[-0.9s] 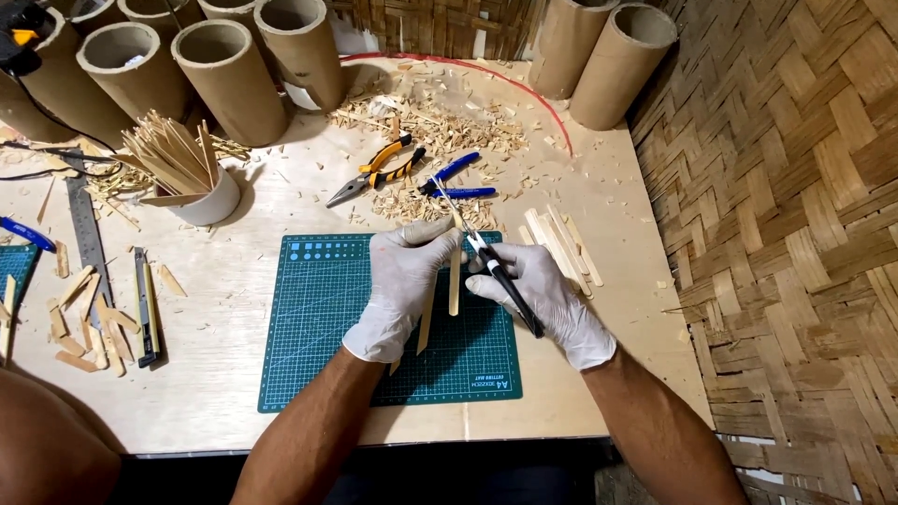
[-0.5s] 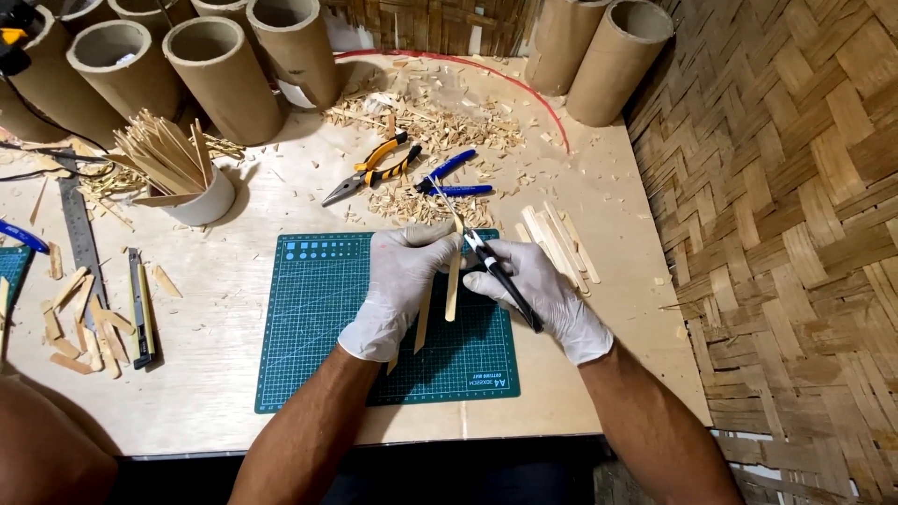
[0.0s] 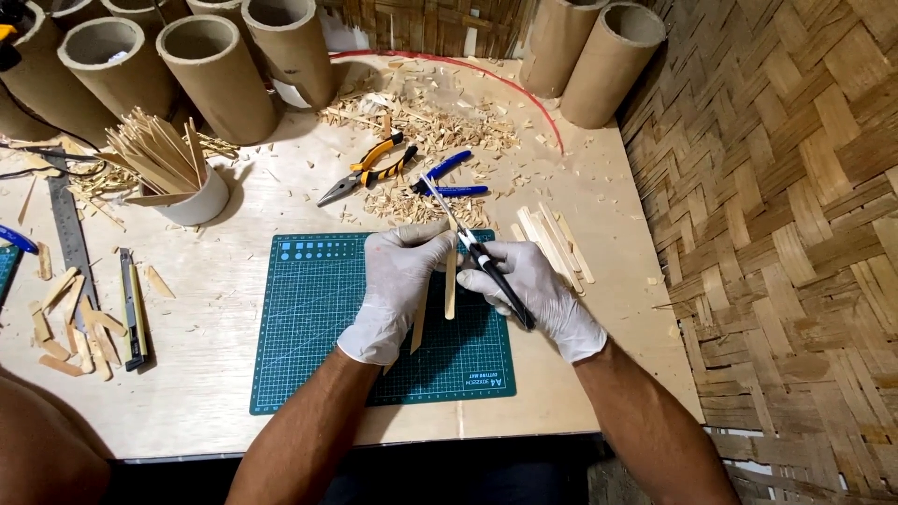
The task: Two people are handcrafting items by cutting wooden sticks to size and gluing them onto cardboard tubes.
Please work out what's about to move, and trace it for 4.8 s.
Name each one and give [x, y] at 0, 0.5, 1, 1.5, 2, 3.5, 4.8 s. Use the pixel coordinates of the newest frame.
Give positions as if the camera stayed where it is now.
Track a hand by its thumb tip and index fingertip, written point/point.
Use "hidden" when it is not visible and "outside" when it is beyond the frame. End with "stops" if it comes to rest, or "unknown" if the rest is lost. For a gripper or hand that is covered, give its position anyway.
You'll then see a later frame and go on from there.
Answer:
black-handled scissors: [478, 254] [508, 222] [549, 207] [488, 236] [473, 252] stops
wooden craft stick: [450, 272] [453, 230] [487, 238] [436, 227] [434, 223] [437, 227] [439, 235]
left hand: [457, 233]/[448, 220] [426, 201]/[416, 202] [477, 243]/[474, 208] [441, 220]/[445, 197] [440, 215]/[437, 191] [443, 219]/[429, 195] [448, 220]/[433, 195]
right hand: [454, 280]/[463, 270] [477, 245]/[488, 211] [519, 226]/[537, 182] [467, 263]/[471, 238] [452, 275]/[453, 258] [447, 271]/[452, 259] [449, 279]/[454, 266]

